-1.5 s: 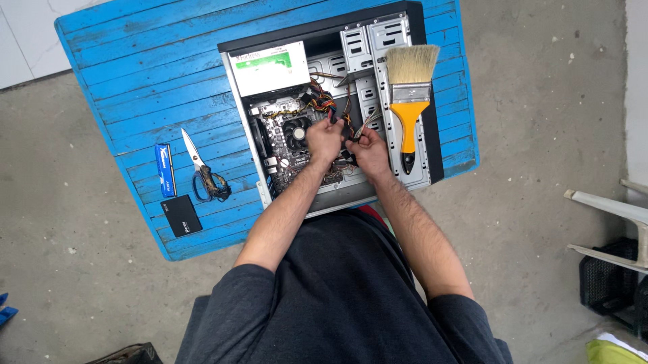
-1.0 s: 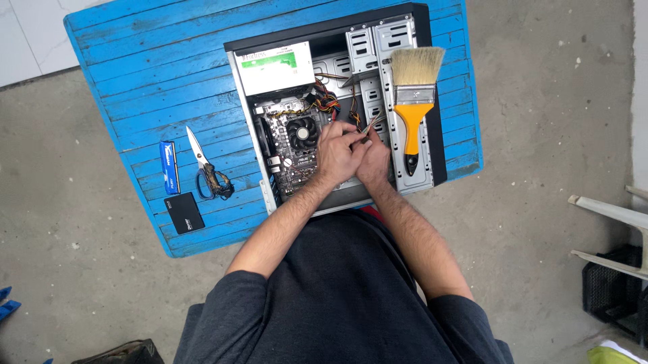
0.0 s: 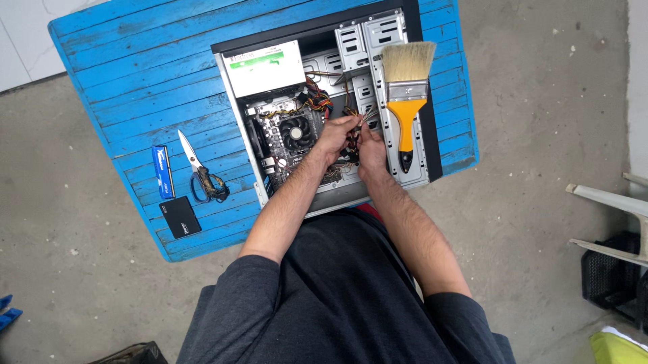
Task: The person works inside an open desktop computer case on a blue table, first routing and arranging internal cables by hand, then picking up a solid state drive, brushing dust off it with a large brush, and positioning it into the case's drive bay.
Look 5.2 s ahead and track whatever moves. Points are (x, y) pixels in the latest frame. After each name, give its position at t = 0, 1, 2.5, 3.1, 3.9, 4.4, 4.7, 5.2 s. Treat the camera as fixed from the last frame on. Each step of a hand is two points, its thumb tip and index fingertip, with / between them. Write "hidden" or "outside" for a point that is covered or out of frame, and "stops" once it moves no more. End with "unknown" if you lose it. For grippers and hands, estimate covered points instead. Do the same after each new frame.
left hand: (356, 118)/(362, 120) (346, 127)/(338, 115) (353, 129)/(351, 127) (354, 123)/(357, 123) stops
right hand: (366, 126)/(358, 130) (360, 124)/(354, 129) (353, 130)/(357, 135) (362, 124)/(359, 127) (357, 155)/(357, 140) (357, 156)/(363, 157) (367, 145)/(368, 150) (364, 145)/(370, 143)

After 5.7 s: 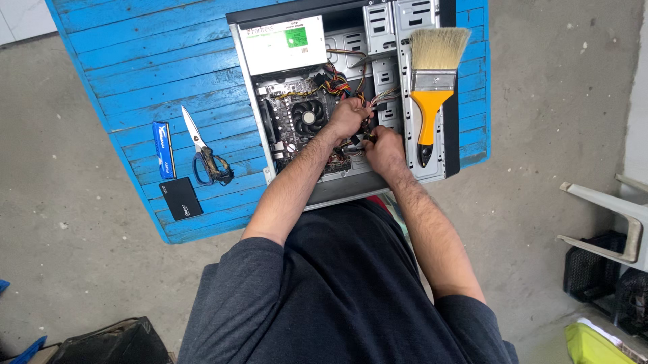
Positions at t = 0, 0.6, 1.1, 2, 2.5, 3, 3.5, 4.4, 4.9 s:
left hand: (370, 109)/(368, 114) (370, 114)/(368, 110) (363, 103)/(369, 107) (362, 110)/(366, 108) (365, 119)/(366, 116) (356, 101)/(358, 111) (384, 98)/(364, 105) (357, 88)/(369, 102) (370, 99)/(370, 106)
right hand: (366, 143)/(374, 138) (374, 123)/(373, 115) (379, 105)/(373, 113) (378, 105)/(371, 112) (376, 105)/(372, 116) (376, 105)/(372, 116) (369, 105)/(369, 116) (372, 107)/(371, 113) (369, 113)/(370, 108)

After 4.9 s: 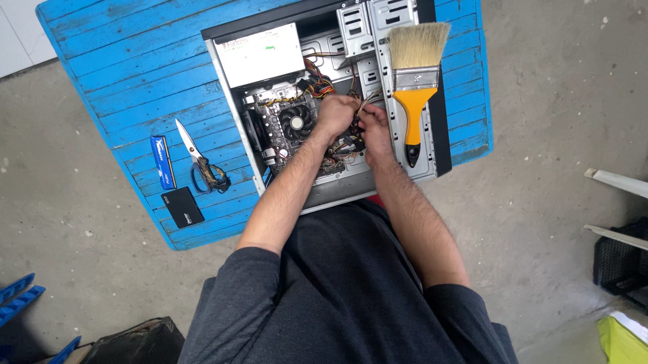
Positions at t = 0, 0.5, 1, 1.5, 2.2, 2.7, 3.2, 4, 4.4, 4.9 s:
large paintbrush with yellow handle: (415, 88) (415, 88) (415, 88) (415, 88) (415, 88) (415, 88) (415, 88) (415, 88) (466, 94) (480, 121)
black solid state drive: (182, 207) (182, 207) (182, 207) (182, 207) (182, 207) (182, 207) (182, 207) (212, 207) (250, 228) (323, 176)
bundle of multicolored computer cables: (357, 118) (361, 123) (363, 122) (364, 119) (362, 116) (369, 124) (370, 138) stops
left hand: (359, 101)/(360, 108) (371, 99)/(355, 109) (370, 100)/(367, 110) (367, 112)/(370, 110) (363, 121)/(358, 124) (227, 227)/(224, 222) (226, 230)/(211, 232) (227, 211)/(192, 211) (222, 236)/(264, 204) (299, 194)/(331, 149)
right hand: (362, 114)/(363, 108) (359, 113)/(361, 109) (372, 109)/(374, 106) (376, 113)/(375, 111) (374, 108)/(375, 112) (363, 127)/(378, 105) (286, 281)/(275, 274) (266, 249)/(257, 239) (455, 152)/(441, 133) (489, 157)/(500, 141)

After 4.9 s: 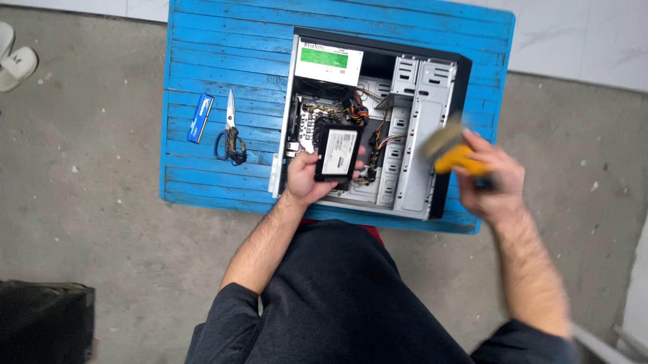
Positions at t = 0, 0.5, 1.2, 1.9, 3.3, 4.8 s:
large paintbrush with yellow handle: (458, 158) (403, 179) (423, 200) (359, 242) (397, 182) (431, 189)
black solid state drive: (338, 153) (358, 154) (355, 141) (344, 134) (354, 154) (347, 144)
left hand: (316, 154)/(352, 137) (337, 141)/(374, 140) (329, 126)/(371, 126) (311, 116)/(359, 113) (328, 138)/(363, 150) (320, 101)/(376, 123)
right hand: (459, 169)/(468, 155) (391, 181)/(397, 179) (389, 191)/(396, 183) (364, 243)/(359, 234) (386, 182)/(399, 166) (402, 181)/(401, 183)

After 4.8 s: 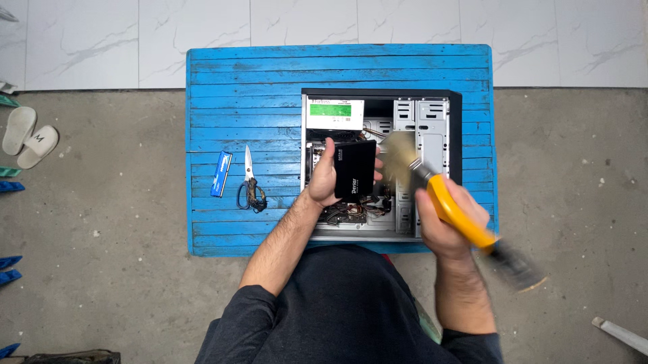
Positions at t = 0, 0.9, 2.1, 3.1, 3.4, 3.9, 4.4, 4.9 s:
large paintbrush with yellow handle: (441, 194) (392, 258) (379, 278) (390, 220) (400, 199) (408, 199) (418, 184) (414, 195)
black solid state drive: (354, 169) (353, 179) (356, 185) (348, 184) (350, 181) (353, 181) (356, 177) (356, 175)
left hand: (325, 135)/(378, 146) (333, 139)/(378, 163) (345, 143)/(387, 172) (345, 140)/(384, 167) (338, 139)/(377, 157) (337, 142)/(378, 158) (341, 139)/(382, 164) (338, 138)/(383, 161)
right hand: (416, 190)/(415, 191) (379, 265)/(375, 253) (363, 284)/(358, 268) (385, 224)/(386, 218) (390, 202)/(397, 192) (386, 210)/(389, 203) (393, 193)/(394, 186) (402, 192)/(408, 185)

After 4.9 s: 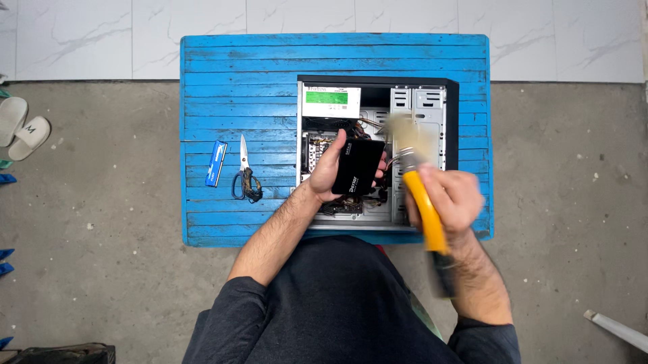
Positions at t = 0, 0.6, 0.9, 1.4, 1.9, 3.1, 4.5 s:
large paintbrush with yellow handle: (417, 187) (417, 197) (412, 194) (407, 193) (404, 197) (456, 194) (396, 196)
black solid state drive: (357, 167) (360, 172) (366, 166) (363, 166) (364, 165) (367, 178) (338, 180)
left hand: (339, 129)/(385, 152) (340, 132)/(385, 144) (341, 134)/(387, 156) (338, 135)/(384, 156) (336, 132)/(385, 152) (376, 196)/(384, 152) (331, 148)/(371, 145)
right hand: (405, 184)/(411, 177) (403, 198)/(408, 189) (397, 193)/(401, 196) (396, 192)/(395, 196) (394, 196)/(399, 195) (436, 198)/(444, 187) (382, 200)/(389, 184)

